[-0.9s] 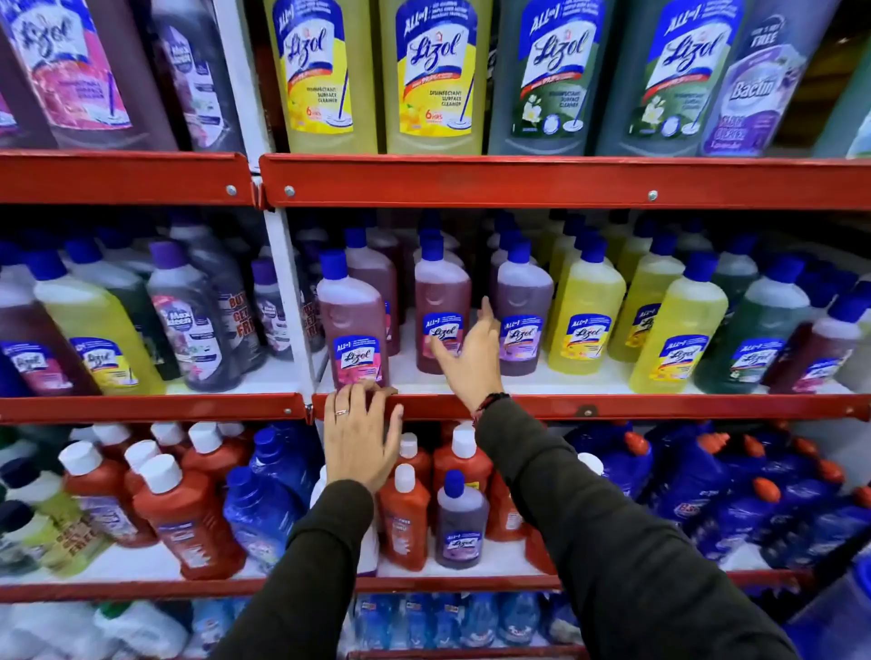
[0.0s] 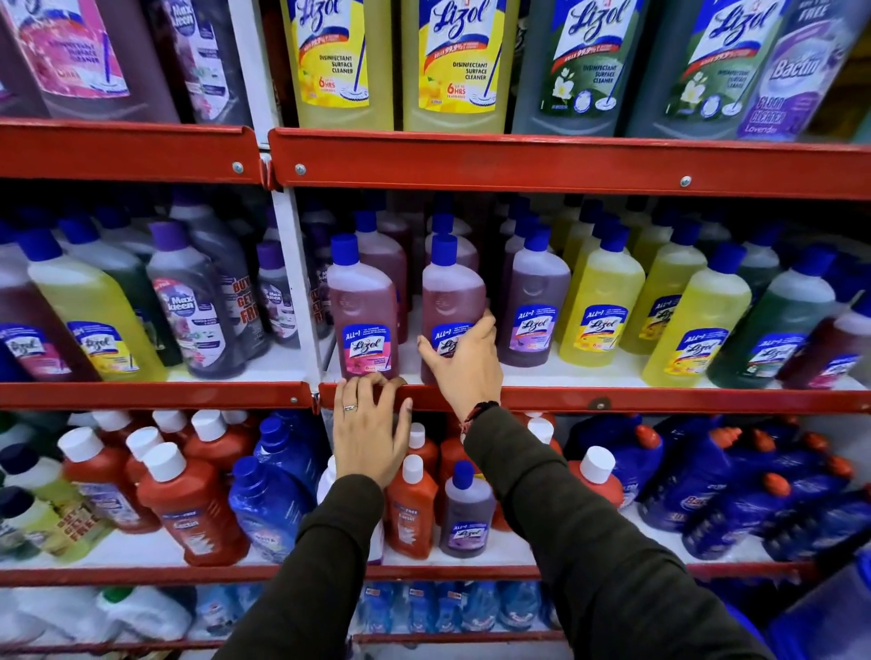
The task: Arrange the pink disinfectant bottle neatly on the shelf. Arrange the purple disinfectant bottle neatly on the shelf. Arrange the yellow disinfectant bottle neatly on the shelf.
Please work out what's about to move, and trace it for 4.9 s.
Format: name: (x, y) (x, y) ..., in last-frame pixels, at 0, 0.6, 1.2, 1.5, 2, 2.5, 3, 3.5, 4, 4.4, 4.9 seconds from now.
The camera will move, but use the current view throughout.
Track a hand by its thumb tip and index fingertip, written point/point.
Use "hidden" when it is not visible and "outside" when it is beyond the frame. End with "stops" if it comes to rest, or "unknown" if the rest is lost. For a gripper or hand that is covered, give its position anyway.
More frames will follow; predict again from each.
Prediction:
purple Lizol disinfectant bottle: (535, 302) (537, 297) (534, 307) (533, 315) stops
yellow Lizol disinfectant bottle: (600, 301) (600, 301) (600, 301) (600, 301) (600, 301) (605, 297) (611, 316) (615, 319) (622, 320) stops
left hand: (401, 403)/(388, 388) (404, 400)/(388, 391) (406, 399)/(388, 392) (405, 398)/(386, 394) (407, 397)/(387, 393) (406, 397)/(387, 392) (405, 396)/(386, 394) (517, 399)/(508, 366) (632, 336)/(593, 311) (640, 334)/(599, 306) (610, 350)/(597, 323)
right hand: (421, 337)/(479, 313) (508, 311)/(567, 301) (497, 332)/(562, 311) (498, 338)/(563, 318) (564, 314)/(606, 307) (568, 313)/(640, 304) (574, 335)/(639, 321) (628, 323)/(647, 315) (667, 333)/(645, 317) (676, 335)/(652, 320) (667, 348)/(650, 332)

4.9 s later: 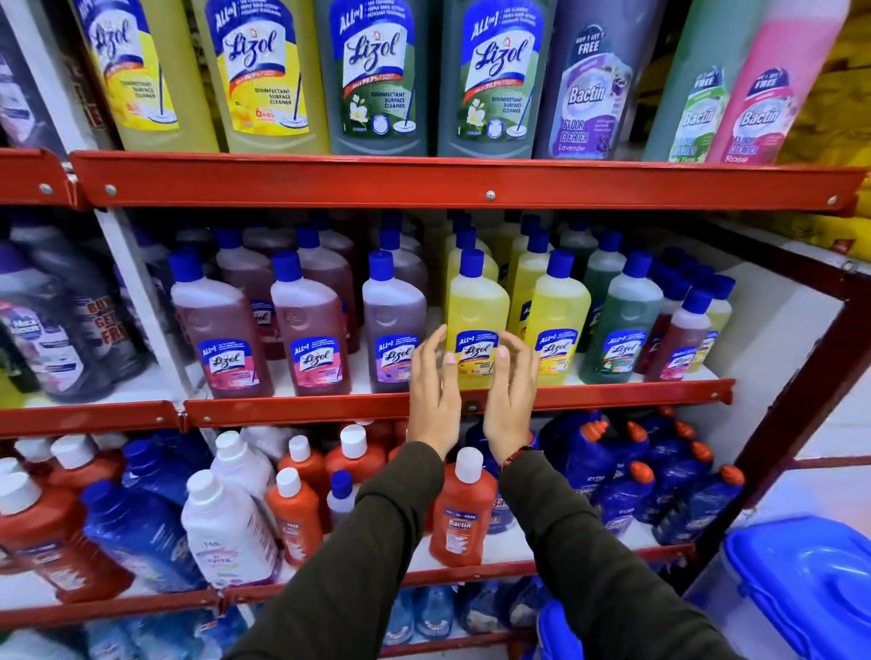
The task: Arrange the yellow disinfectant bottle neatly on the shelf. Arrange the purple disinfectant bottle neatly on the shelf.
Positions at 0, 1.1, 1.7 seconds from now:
left hand: (450, 353)/(445, 328) (388, 348)/(369, 321) (293, 340)/(268, 330)
right hand: (504, 348)/(497, 335) (426, 347)/(431, 328) (339, 355)/(344, 336)

